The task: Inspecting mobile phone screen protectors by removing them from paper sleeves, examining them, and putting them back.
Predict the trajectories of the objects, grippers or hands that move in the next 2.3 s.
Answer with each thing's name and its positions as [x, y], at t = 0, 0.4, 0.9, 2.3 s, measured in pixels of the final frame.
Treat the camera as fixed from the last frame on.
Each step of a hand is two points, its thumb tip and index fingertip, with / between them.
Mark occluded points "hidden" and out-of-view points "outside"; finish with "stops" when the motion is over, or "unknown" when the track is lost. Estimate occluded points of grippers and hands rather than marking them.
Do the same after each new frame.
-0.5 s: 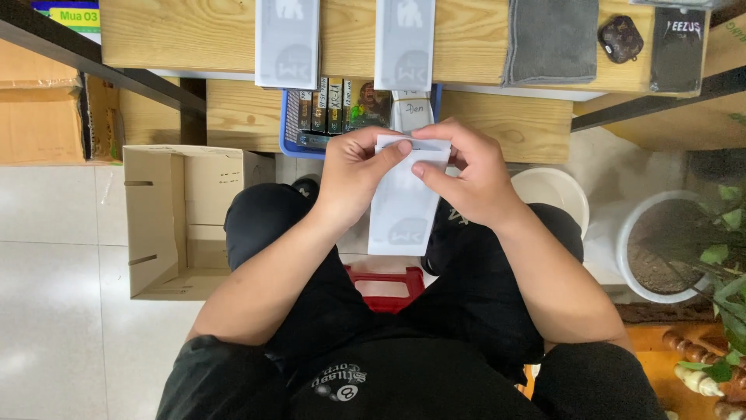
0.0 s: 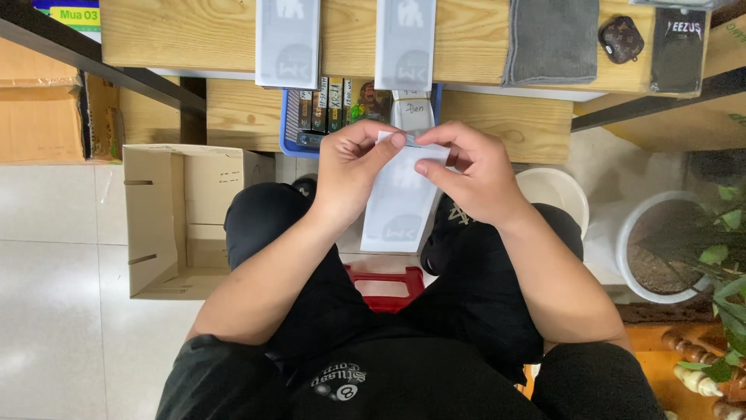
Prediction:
white paper sleeve with screen protector: [401, 194] [407, 178] [403, 182] [431, 174]
left hand: [400, 136]/[404, 133] [429, 154]/[429, 143] [425, 156]/[425, 145] [423, 155]/[408, 170]
right hand: [420, 163]/[419, 139] [431, 155]/[439, 123] [421, 155]/[420, 145] [454, 130]/[445, 148]

